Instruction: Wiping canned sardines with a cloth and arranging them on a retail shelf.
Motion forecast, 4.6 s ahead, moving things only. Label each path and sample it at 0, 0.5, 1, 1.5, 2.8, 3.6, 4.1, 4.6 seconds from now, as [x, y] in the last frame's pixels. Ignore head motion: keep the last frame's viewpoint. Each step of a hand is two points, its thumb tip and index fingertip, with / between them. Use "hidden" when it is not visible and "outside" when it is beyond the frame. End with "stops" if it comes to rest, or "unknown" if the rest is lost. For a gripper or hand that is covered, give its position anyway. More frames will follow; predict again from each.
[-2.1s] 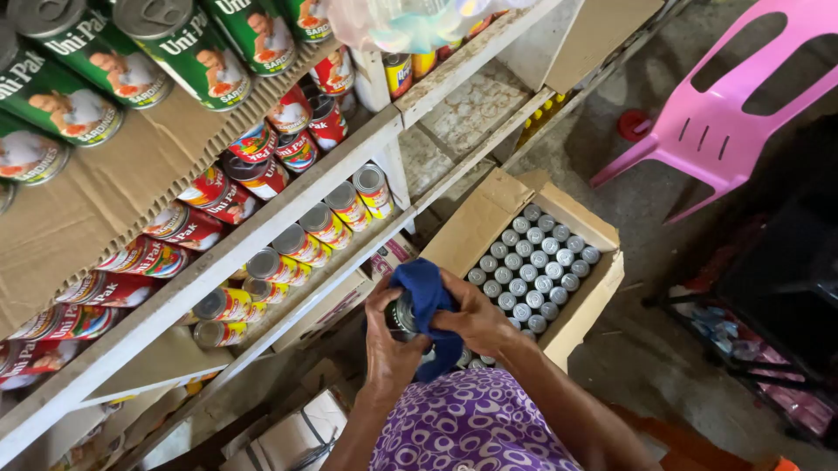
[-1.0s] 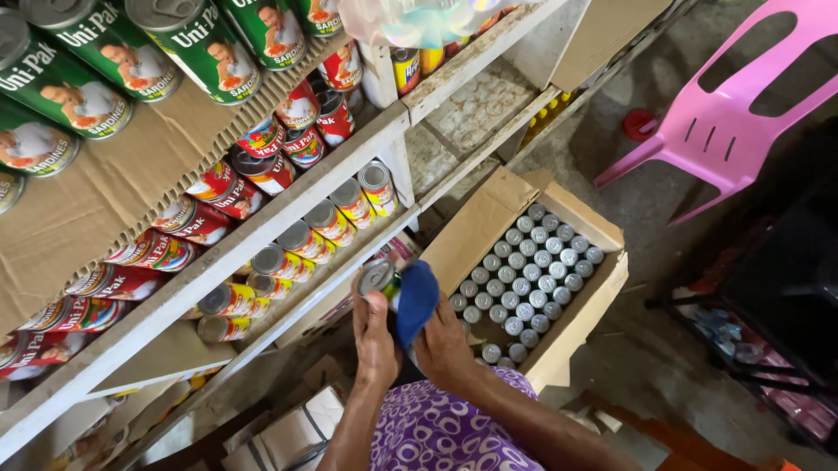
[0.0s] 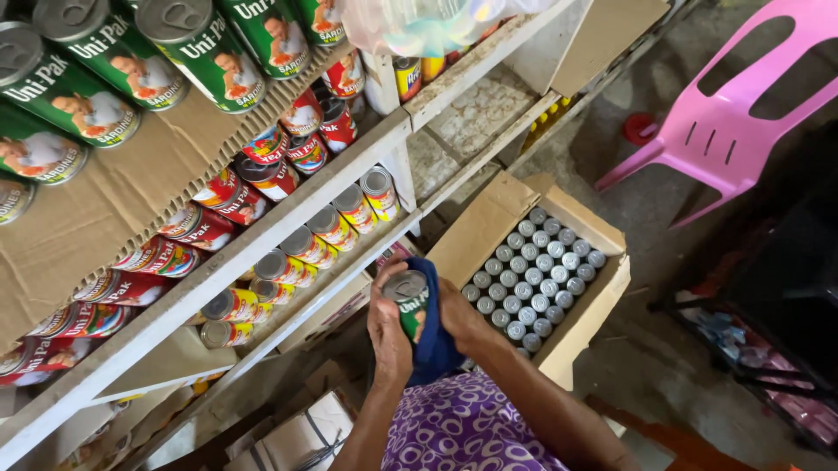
green Uni-Pak sardine can: [409, 305] [406, 305] [373, 286] [378, 283] [270, 256] [98, 69] [71, 44] hidden
blue cloth: [436, 330] [428, 310] [417, 338] [415, 331] [398, 279] [328, 208] [298, 221] [570, 284]
left hand: [380, 303]/[403, 269] [414, 302]/[406, 277] [328, 281]/[357, 265] [345, 261]/[372, 254] [277, 258]/[262, 200] [211, 87]/[84, 33] [188, 90]/[99, 46] [281, 253]/[307, 268]
right hand: [429, 273]/[411, 288] [431, 278]/[421, 272] [412, 298]/[406, 280] [410, 299]/[418, 259] [401, 250]/[373, 248] [231, 134]/[222, 94] [276, 174]/[272, 152] [523, 247]/[523, 241]

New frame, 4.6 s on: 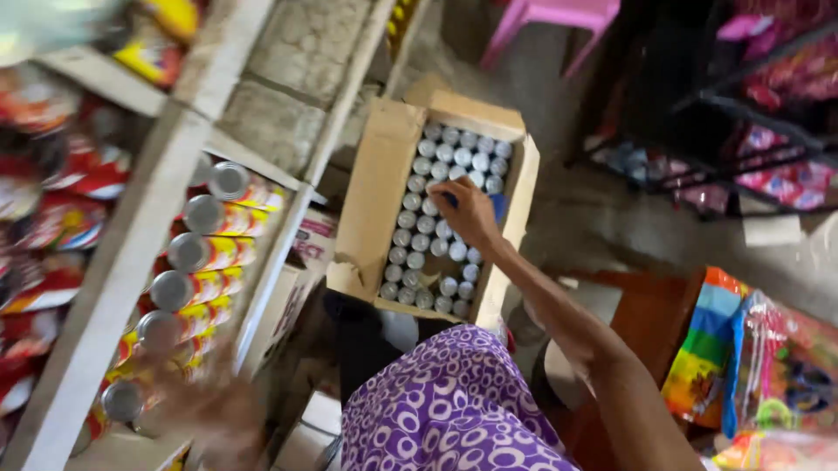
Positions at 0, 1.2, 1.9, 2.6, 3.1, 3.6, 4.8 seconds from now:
green Uni-Pak sardine can: hidden hidden [397, 353] [337, 337] [307, 329] [322, 337] [340, 332]
blue cloth: [492, 209] [498, 306] [438, 380] [399, 285] [378, 291] [396, 285] [346, 328]
left hand: [172, 346]/[213, 341] [374, 436]/[367, 422] [405, 376]/[393, 321] [361, 350]/[330, 286] [349, 334]/[310, 284] [351, 323]/[308, 305] [372, 340]/[314, 297]
right hand: [431, 196]/[429, 190] [441, 320]/[440, 309] [401, 358]/[389, 331] [431, 218]/[405, 206] [403, 295]/[395, 290] [385, 319]/[386, 312] [351, 378]/[339, 343]

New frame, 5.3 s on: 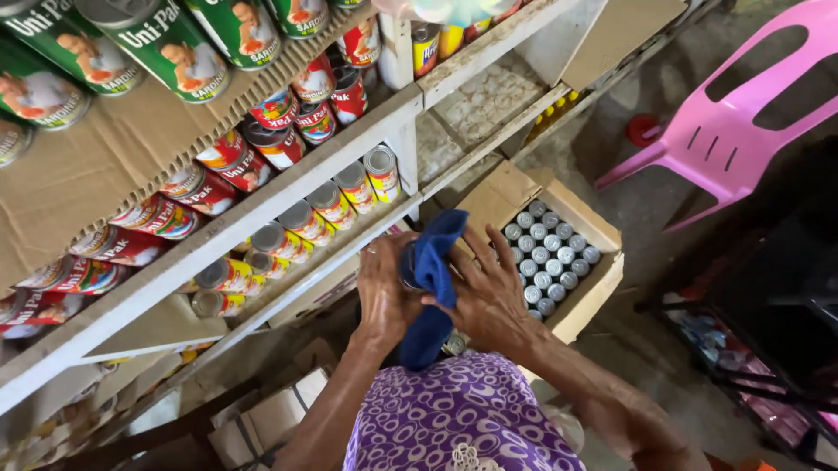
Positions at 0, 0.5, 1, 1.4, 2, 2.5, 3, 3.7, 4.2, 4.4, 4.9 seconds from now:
green Uni-Pak sardine can: [415, 268] [411, 271] [415, 285] [419, 278] [411, 258] [406, 245] [427, 250] [452, 262] [431, 267] [428, 263] [430, 275]
blue cloth: [433, 277] [430, 273] [434, 283] [450, 276] [451, 285] [441, 271] [457, 259] [467, 287] [448, 255] [448, 283] [448, 252]
left hand: [445, 278]/[420, 239] [431, 277]/[412, 245] [442, 293]/[420, 258] [451, 293]/[419, 249] [381, 243]/[418, 229] [379, 243]/[403, 219] [426, 243]/[429, 215] [468, 267]/[458, 233] [414, 238]/[421, 238] [396, 237]/[412, 219] [412, 268]/[434, 235]
right hand: [416, 302]/[436, 268] [411, 314]/[423, 283] [421, 319]/[429, 292] [449, 290]/[442, 266] [435, 341]/[430, 302] [433, 289]/[419, 284] [468, 253]/[448, 252] [486, 248]/[445, 254] [454, 246]/[435, 270] [446, 249]/[428, 248] [444, 247]/[422, 250]

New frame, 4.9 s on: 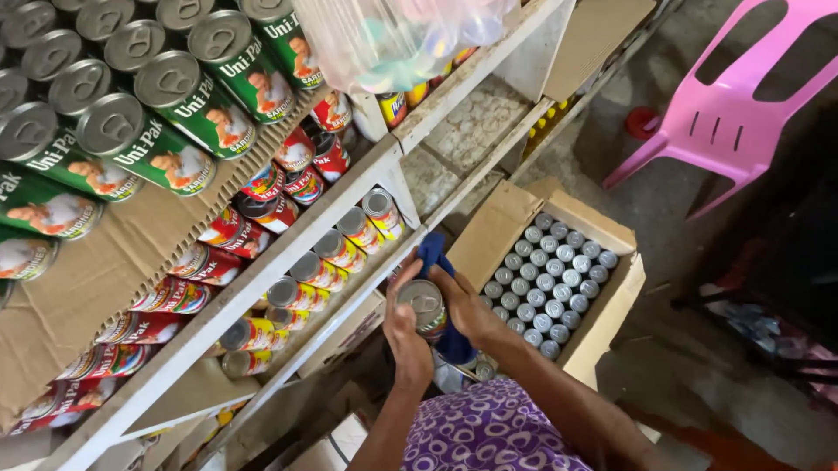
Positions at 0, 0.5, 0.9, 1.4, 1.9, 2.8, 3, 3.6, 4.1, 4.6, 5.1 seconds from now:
green Uni-Pak sardine can: [422, 309] [431, 318] [416, 294] [424, 300] [435, 318] [344, 298] [341, 285] [352, 290] [343, 294] [343, 296] [322, 304]
blue cloth: [443, 281] [440, 272] [443, 287] [448, 308] [452, 268] [432, 340] [445, 332] [386, 310] [379, 319] [376, 318] [364, 332]
left hand: [401, 306]/[421, 269] [449, 313]/[429, 295] [427, 300]/[405, 264] [435, 318]/[404, 267] [480, 323]/[415, 267] [300, 291]/[330, 264] [299, 278]/[331, 264] [332, 272]/[357, 268] [322, 277]/[351, 268] [323, 281]/[350, 274] [302, 290]/[329, 282]
right hand: [437, 277]/[418, 283] [447, 285]/[423, 307] [435, 313]/[426, 305] [444, 308]/[434, 304] [453, 315]/[458, 275] [437, 285]/[430, 283] [458, 293]/[444, 299] [384, 363]/[379, 337] [373, 355]/[381, 335] [367, 362]/[373, 343] [367, 366]/[361, 344]

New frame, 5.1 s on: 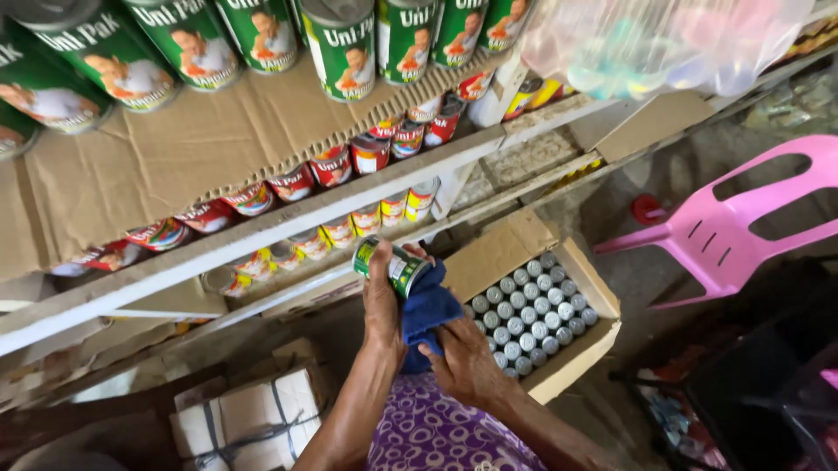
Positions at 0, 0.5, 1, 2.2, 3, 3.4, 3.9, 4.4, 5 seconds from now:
green Uni-Pak sardine can: [392, 267] [387, 261] [389, 268] [432, 279] [438, 274] [445, 288] [463, 305] [460, 299] [458, 309]
blue cloth: [428, 311] [426, 298] [437, 291] [453, 306] [457, 262] [452, 306] [472, 322] [468, 267] [464, 261]
left hand: [382, 245]/[403, 247] [375, 244]/[398, 243] [377, 248]/[403, 246] [421, 277]/[432, 257] [457, 285]/[442, 264] [447, 291]/[435, 254] [453, 301]/[467, 257] [492, 323]/[456, 253] [493, 343]/[463, 271]
right hand: [421, 346]/[420, 322] [414, 331]/[410, 304] [414, 327]/[417, 301] [468, 289]/[458, 264] [471, 283]/[447, 286] [470, 275]/[444, 269] [487, 251]/[441, 264] [494, 280]/[451, 277] [484, 279]/[463, 270]

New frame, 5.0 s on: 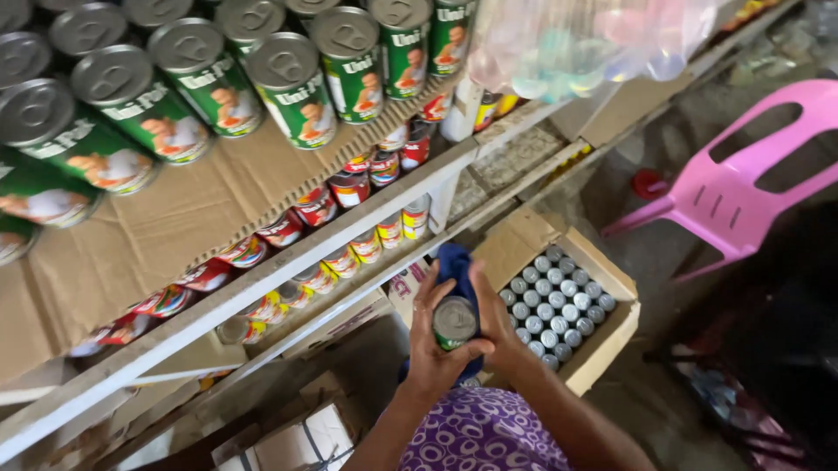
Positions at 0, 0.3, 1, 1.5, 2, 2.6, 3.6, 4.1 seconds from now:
green Uni-Pak sardine can: [454, 323] [454, 335] [399, 307] [389, 309] [390, 307] [248, 154] [258, 100] [257, 105]
blue cloth: [456, 275] [470, 349] [443, 354] [433, 332] [448, 352] [379, 260] [353, 233] [356, 244]
left hand: [492, 350]/[453, 285] [479, 349]/[464, 304] [355, 289]/[396, 276] [354, 292]/[377, 280] [405, 325]/[362, 270] [324, 163]/[194, 127] [289, 151]/[214, 110] [289, 150]/[222, 114]
right hand: [476, 289]/[457, 283] [454, 275]/[432, 299] [448, 298]/[431, 314] [441, 348]/[424, 333] [467, 309]/[465, 287] [332, 220]/[331, 181] [303, 159]/[297, 127] [310, 168]/[298, 128]

